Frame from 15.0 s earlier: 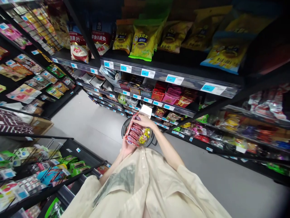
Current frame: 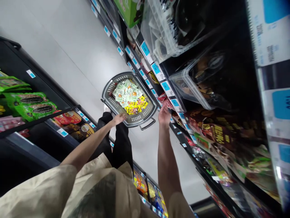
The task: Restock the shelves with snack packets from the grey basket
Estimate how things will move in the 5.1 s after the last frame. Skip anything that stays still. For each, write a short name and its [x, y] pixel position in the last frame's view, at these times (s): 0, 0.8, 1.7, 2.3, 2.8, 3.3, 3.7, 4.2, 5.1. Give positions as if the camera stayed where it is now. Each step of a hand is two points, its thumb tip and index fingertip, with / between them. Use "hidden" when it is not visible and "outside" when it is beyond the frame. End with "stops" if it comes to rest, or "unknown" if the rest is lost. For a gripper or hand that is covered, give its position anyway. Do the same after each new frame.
bunch of yellow snack packets: [135, 107] [135, 107] [135, 107] [135, 107] [133, 108] [130, 114] [123, 123] [16, 168] outside
left hand: [126, 115]/[126, 116] [111, 135]/[113, 134] [99, 135]/[100, 132] [100, 137]/[96, 126] [100, 133]/[98, 125] [91, 138]/[91, 130] [80, 142]/[87, 139] outside/[18, 142] unknown
right hand: [164, 109]/[167, 101] [162, 89]/[166, 89] [152, 90]/[159, 82] [132, 114]/[137, 111] [132, 112]/[133, 111] unknown

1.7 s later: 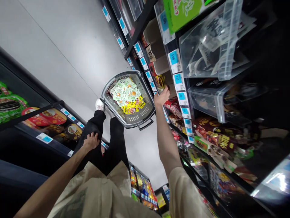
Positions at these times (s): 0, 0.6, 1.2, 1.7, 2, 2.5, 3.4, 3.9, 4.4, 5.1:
bunch of yellow snack packets: [132, 107] [132, 107] [131, 107] [135, 117] [142, 132] outside hidden hidden hidden hidden
left hand: [98, 139]/[98, 134] [100, 141]/[94, 129] [100, 137]/[96, 127] [90, 144]/[88, 134] [84, 153]/[91, 147] unknown
right hand: [159, 94]/[166, 87] [133, 115]/[137, 111] [130, 111]/[131, 111] unknown

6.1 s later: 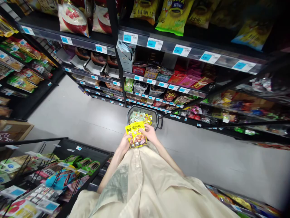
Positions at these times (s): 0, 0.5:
right hand: [140, 129]/[141, 126] [148, 122]/[148, 120]

